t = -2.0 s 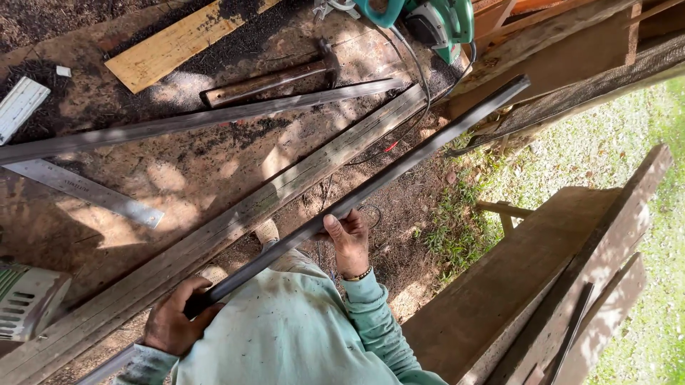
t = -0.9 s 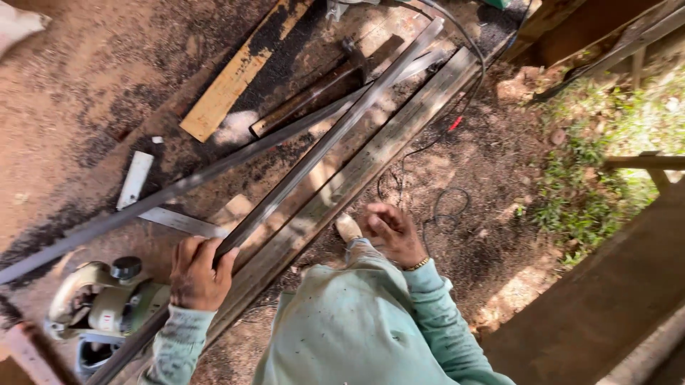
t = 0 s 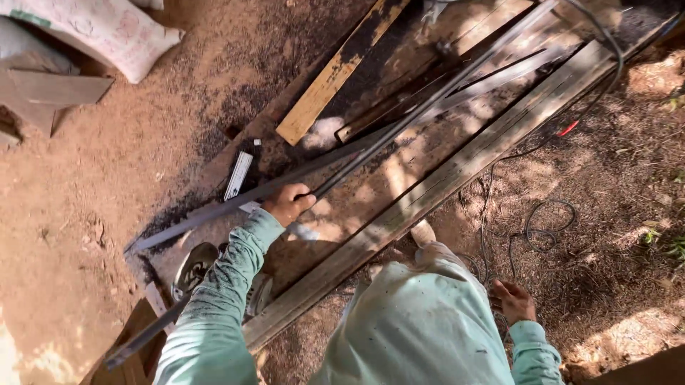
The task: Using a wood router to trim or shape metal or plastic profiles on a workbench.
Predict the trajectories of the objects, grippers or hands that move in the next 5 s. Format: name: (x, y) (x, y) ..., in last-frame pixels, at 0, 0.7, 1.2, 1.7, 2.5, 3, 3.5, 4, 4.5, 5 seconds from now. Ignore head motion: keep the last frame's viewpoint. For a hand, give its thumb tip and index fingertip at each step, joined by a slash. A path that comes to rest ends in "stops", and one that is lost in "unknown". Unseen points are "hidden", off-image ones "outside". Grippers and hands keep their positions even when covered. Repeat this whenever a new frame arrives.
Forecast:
long dark grey profile strip: (342, 174) (404, 199) (405, 204) (403, 208) (396, 218) (403, 208) (409, 203) (411, 207) (426, 198) (426, 207)
left hand: (314, 200)/(309, 197) (357, 263)/(355, 257) (360, 271)/(357, 258) (362, 272)/(358, 260) (363, 273)/(363, 270) (361, 272)/(357, 267) (326, 309)/(328, 301) (304, 338)/(307, 328) (308, 331)/(311, 328) (306, 330)/(306, 327)
right hand: (497, 282)/(495, 282) (390, 245)/(380, 232) (389, 245)/(381, 234) (388, 249)/(379, 234) (387, 250)/(384, 249) (384, 244)/(381, 241) (391, 230)/(389, 224) (398, 228)/(397, 217) (413, 218)/(414, 208) (418, 217)/(418, 207)

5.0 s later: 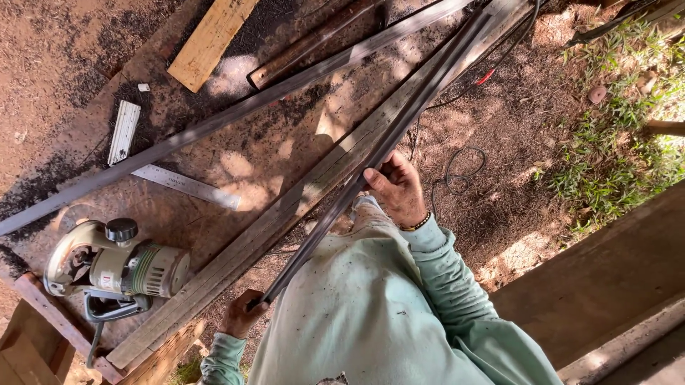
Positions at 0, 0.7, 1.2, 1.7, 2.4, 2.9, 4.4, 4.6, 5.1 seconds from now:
long dark grey profile strip: (375, 160) (324, 218) (310, 247) (310, 245) (315, 234) (322, 225) (307, 232) stops
left hand: (266, 303)/(265, 300) (280, 306)/(275, 304) (281, 287)/(281, 283) (279, 289)/(280, 286) (280, 294)/(276, 286) (281, 298)/(274, 291) (270, 290)/(254, 283) (271, 289)/(256, 281) (274, 286)/(257, 276)
right hand: (370, 172)/(369, 161) (338, 206)/(345, 191) (313, 257)/(316, 238) (314, 253)/(319, 237) (322, 235)/(327, 221) (332, 214)/(335, 206) (366, 184)/(370, 167) (368, 183)/(373, 164) (371, 181)/(376, 164)

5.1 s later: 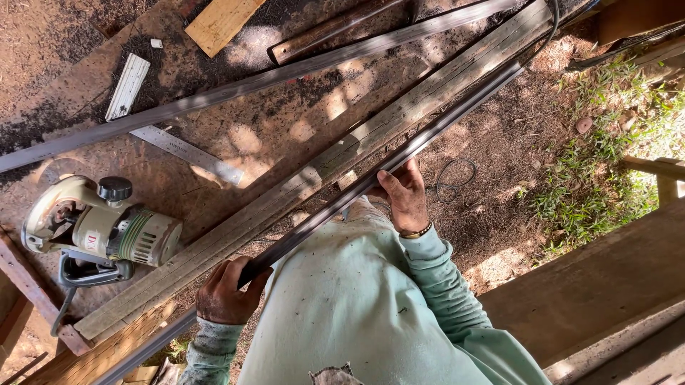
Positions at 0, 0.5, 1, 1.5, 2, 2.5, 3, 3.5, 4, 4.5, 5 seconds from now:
long dark grey profile strip: (321, 216) (269, 121) (275, 32) (286, 15) outside stops
long dark grey profile strip: (246, 86) (246, 86) (246, 86) (246, 86) (246, 86) (246, 86) (246, 86) (233, 73) (254, 68) (203, 87) (230, 134)
grey-green wood router: (104, 230) (104, 230) (104, 230) (104, 230) (104, 230) (102, 229) (144, 220) (159, 225) (165, 228) (179, 286) (266, 328)
left hand: (268, 270)/(251, 259) (242, 149)/(220, 137) (251, 52)/(247, 42) (274, 57)/(257, 29) (211, 137)/(185, 115) (87, 251)/(72, 255) (159, 268)/(121, 261) (175, 280)/(164, 261) (174, 295)/(170, 265) (198, 342)/(189, 322) (299, 344)/(293, 348)
right hand: (382, 173)/(386, 157) (396, 183)/(393, 173) (452, 251)/(450, 251) (447, 191)/(446, 189) (437, 184)/(438, 183) (439, 190)/(441, 192) (311, 101)/(319, 86) (284, 77)/(279, 51) (281, 72)/(285, 62) (274, 69)/(283, 66) (289, 128)/(292, 98)

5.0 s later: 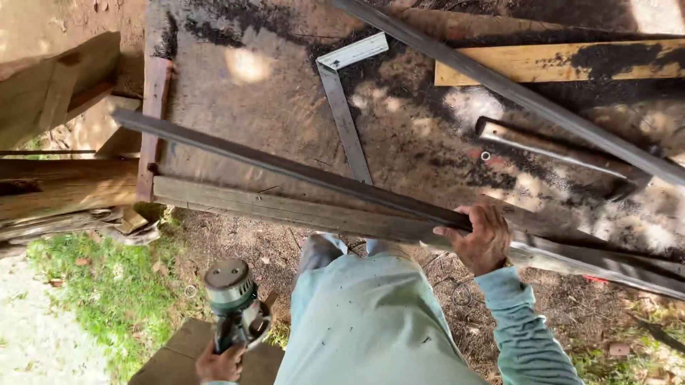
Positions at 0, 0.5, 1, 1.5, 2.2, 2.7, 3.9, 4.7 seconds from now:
long dark grey profile strip: (401, 203) (389, 219) (400, 219) (397, 215) (408, 222) (417, 219) (410, 224) (412, 182)
grey-green wood router: (236, 305) (265, 295) (269, 290) (265, 290) (269, 292) (264, 294) (268, 285) (263, 289)
left hand: (247, 345)/(239, 341) (273, 325)/(268, 323) (278, 324)/(272, 322) (273, 323)/(270, 319) (276, 329)/(272, 328) (271, 334)/(263, 334) (276, 323)/(272, 321) (267, 329)/(266, 325)
right hand: (436, 230)/(462, 212) (437, 241)/(454, 232) (438, 242)/(448, 222) (451, 224)/(443, 214) (455, 246)/(448, 237) (464, 234)/(453, 222) (444, 240)/(442, 230) (456, 205)/(459, 193)

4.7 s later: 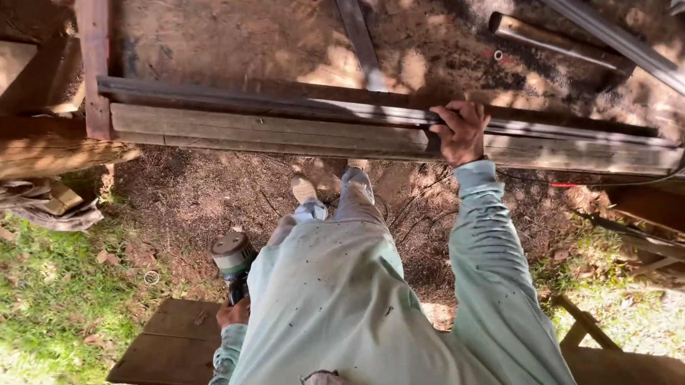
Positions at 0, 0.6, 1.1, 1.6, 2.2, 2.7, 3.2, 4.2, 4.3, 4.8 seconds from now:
long dark grey profile strip: (385, 114) (394, 121) (436, 142) (585, 181) (591, 206) outside outside (677, 260) (673, 258) (671, 254)
grey-green wood router: (234, 260) (233, 248) (317, 188) (446, 95) (637, 156) (642, 151) (665, 151) outside outside outside
right hand: (431, 129)/(434, 116) (427, 131)/(430, 119) (409, 164)/(442, 130) (401, 165)/(422, 134) (388, 145)/(406, 119) (439, 211)/(464, 190) (495, 226)/(503, 227) (486, 156)/(516, 133) (483, 155)/(512, 131) (480, 154)/(510, 129)

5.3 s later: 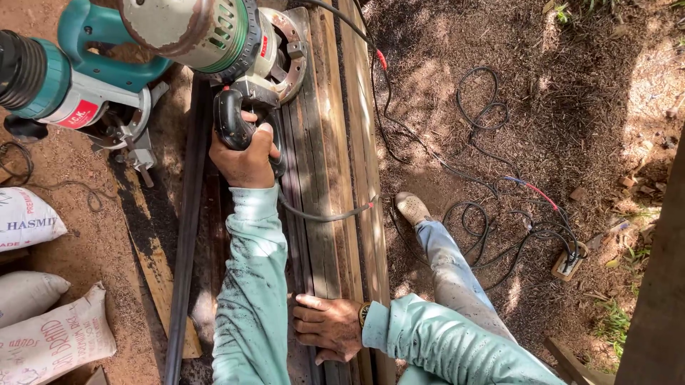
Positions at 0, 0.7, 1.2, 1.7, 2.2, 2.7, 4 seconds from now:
long dark grey profile strip: (300, 267) (299, 263) (297, 254) (293, 249) (293, 251) (293, 252) (301, 250)
grey-green wood router: (219, 38) (223, 49) (226, 56) (220, 65) (219, 76) (222, 88) (226, 107)
left hand: (264, 126)/(250, 118) (268, 135)/(253, 127) (269, 140)/(256, 132) (269, 148)/(254, 141) (267, 159)/(253, 152) (268, 168)/(257, 159) (273, 181)/(259, 168)
right hand: (318, 365)/(297, 334) (315, 352)/(295, 320) (313, 338)/(295, 305) (310, 335)/(291, 301) (317, 344)/(299, 319) (323, 351)/(293, 325) (329, 354)/(299, 328)

